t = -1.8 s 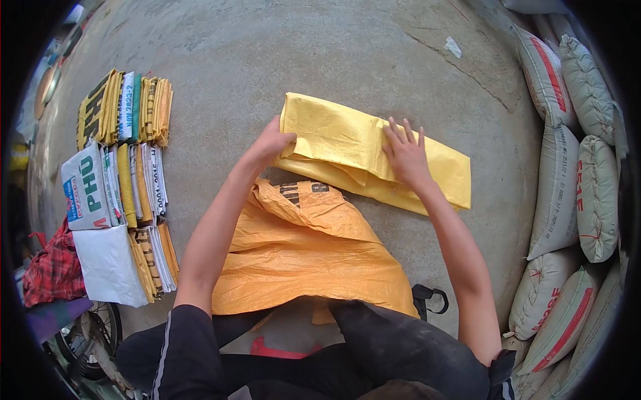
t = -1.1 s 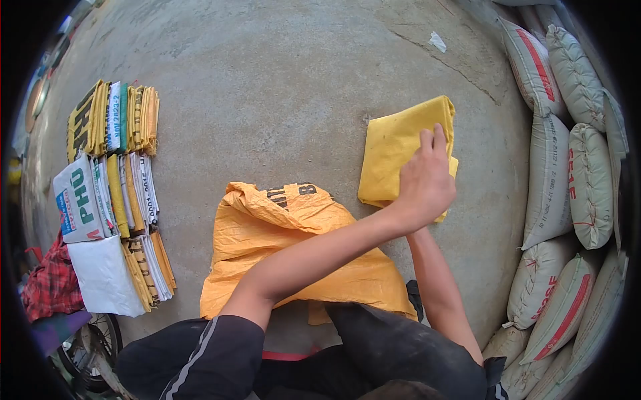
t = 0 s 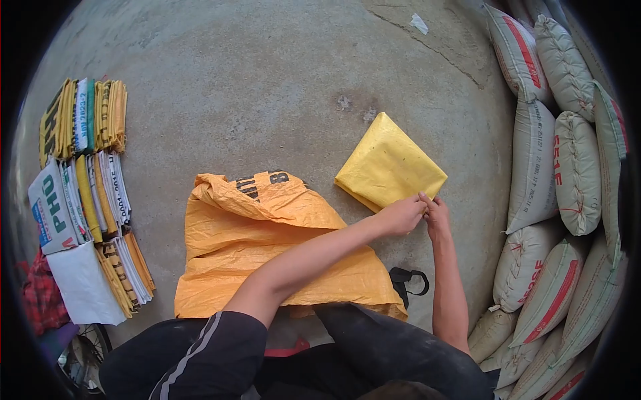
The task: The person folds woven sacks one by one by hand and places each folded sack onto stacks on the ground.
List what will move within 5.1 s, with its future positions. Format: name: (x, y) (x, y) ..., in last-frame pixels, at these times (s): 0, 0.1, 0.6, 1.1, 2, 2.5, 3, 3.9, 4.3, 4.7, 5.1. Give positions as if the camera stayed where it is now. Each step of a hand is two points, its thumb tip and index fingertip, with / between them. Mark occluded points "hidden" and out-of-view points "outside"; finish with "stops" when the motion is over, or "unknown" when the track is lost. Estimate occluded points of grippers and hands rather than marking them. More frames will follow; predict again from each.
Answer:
plain yellow woven sack: (390, 166) (387, 165) (336, 129) hidden (33, 270) (118, 371) (103, 363) (78, 297) (86, 280) (97, 280) (97, 280)
left hand: (419, 216)/(425, 205) (412, 208)/(417, 197) (225, 93)/(262, 80) unknown
right hand: (421, 195)/(424, 195) (421, 190)/(420, 185) (440, 163)/(429, 129) unknown

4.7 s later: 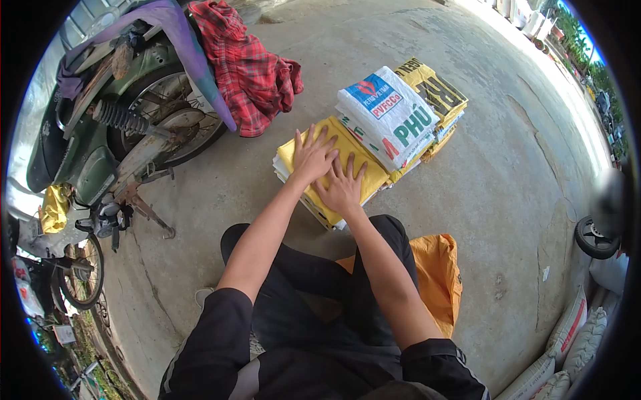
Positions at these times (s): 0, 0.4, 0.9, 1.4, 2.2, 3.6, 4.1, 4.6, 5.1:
orange woven sack with black print: (437, 275) (437, 275) (437, 275) (437, 275) (437, 275) (437, 275) (437, 275) (444, 300) (449, 311)
left hand: (335, 152)/(335, 134) (331, 155)/(328, 139) (352, 161)/(328, 139) (350, 162)/(329, 138) (357, 164)/(342, 140) (354, 165)/(339, 143) (353, 162)/(340, 140) (343, 154)/(335, 136) (367, 171)/(364, 164)
right hand: (315, 180)/(330, 154) (325, 185)/(345, 164) (351, 138)/(358, 136) unknown

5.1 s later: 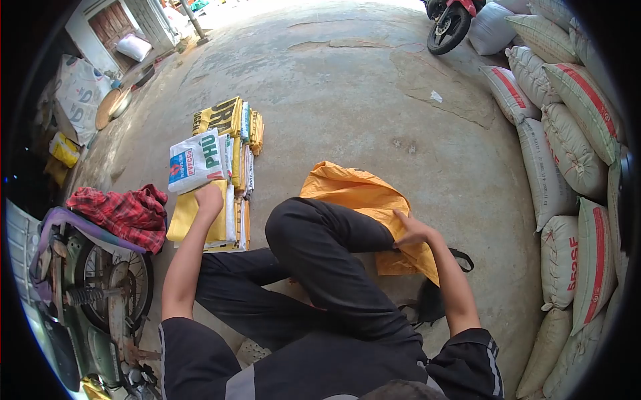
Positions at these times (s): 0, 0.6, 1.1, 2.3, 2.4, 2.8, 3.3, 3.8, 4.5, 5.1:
orange woven sack with black print: (366, 200) (379, 220) (342, 107) (348, 95) (347, 120) (340, 191) (347, 198) (327, 199) (324, 202) (326, 204)
left hand: (218, 195)/(214, 194) (308, 206)/(306, 198) (240, 85)/(235, 81) (231, 113)/(238, 97) (232, 141)/(241, 123) (275, 236)/(281, 231) (385, 201)/(388, 183) (364, 158)/(379, 170) (363, 188)/(354, 180) (371, 222)/(360, 214)
right hand: (395, 248)/(397, 208) (394, 253)/(394, 248) (433, 149)/(428, 140) (508, 110)/(501, 100) (513, 151)/(507, 138) (467, 226)/(471, 224) (455, 224)/(458, 211) (372, 257)/(364, 238) (400, 159)/(412, 151) (412, 138)/(417, 142)

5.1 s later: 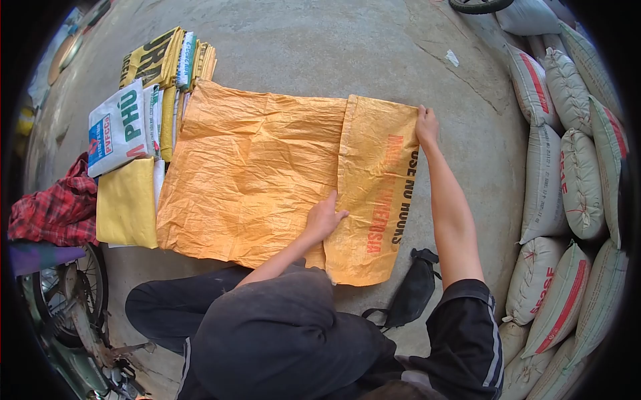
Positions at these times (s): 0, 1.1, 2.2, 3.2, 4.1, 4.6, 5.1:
orange woven sack with black print: (290, 180) (289, 177) (299, 174) (325, 179) (334, 180) (326, 171) (312, 213)
left hand: (348, 213)/(334, 197) (364, 227)/(366, 202) (207, 215)/(203, 206) (295, 269)/(304, 244) (256, 202)/(265, 186) (238, 184)/(245, 182) (227, 237)/(226, 238)
right hand: (420, 105)/(422, 111) (398, 154)/(405, 151) (256, 148)/(262, 137) (378, 101)/(383, 101) (412, 230)/(413, 214) (403, 217)/(399, 210) (386, 259)/(382, 264)

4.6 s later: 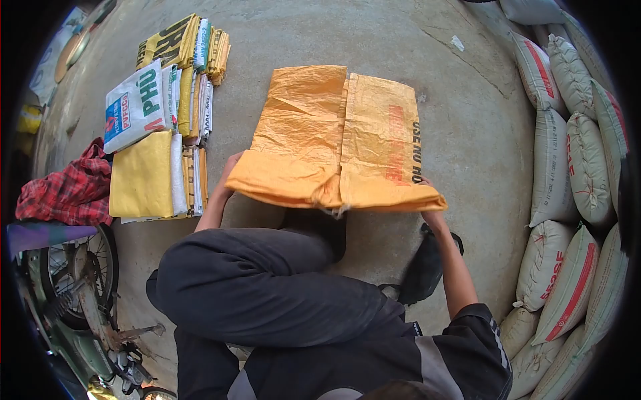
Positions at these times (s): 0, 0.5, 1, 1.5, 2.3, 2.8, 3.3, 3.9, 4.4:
orange woven sack with black print: (339, 145) (326, 186) (324, 184) (334, 158) (332, 167) (330, 166) (329, 163) (324, 205) (322, 200)
left hand: (253, 156)/(260, 155) (241, 209)/(241, 211) (232, 181)/(233, 191) (249, 140)/(257, 148) (257, 189)/(254, 190) (240, 176)/(235, 164) (254, 175)/(260, 159) (245, 202)/(245, 213) (242, 201)/(238, 211)
right hand: (414, 190)/(410, 184) (398, 231)/(395, 237) (416, 209)/(422, 205) (418, 172)/(411, 174) (406, 214)/(404, 220) (425, 196)/(428, 186) (406, 202)/(402, 183) (409, 213)/(400, 223) (412, 208)/(427, 203)

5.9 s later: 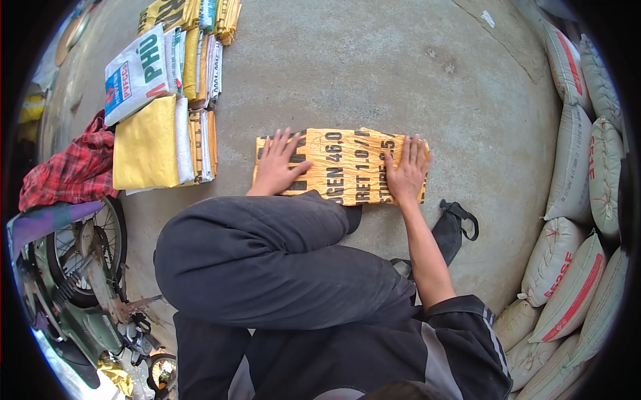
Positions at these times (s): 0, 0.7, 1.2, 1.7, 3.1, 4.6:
orange woven sack with black print: (343, 166) (340, 164) (336, 151) (315, 161) (349, 162) (315, 113)
left hand: (308, 161)/(297, 134) (268, 192)/(266, 155) (213, 131)/(227, 136) (239, 161)/(227, 141) (380, 143)/(363, 126) (262, 137)/(261, 118)
right hand: (390, 155)/(411, 137) (394, 192)/(387, 170) (399, 147)/(385, 130) (326, 175)/(322, 153) (351, 197)/(349, 184) (360, 130)/(351, 122)

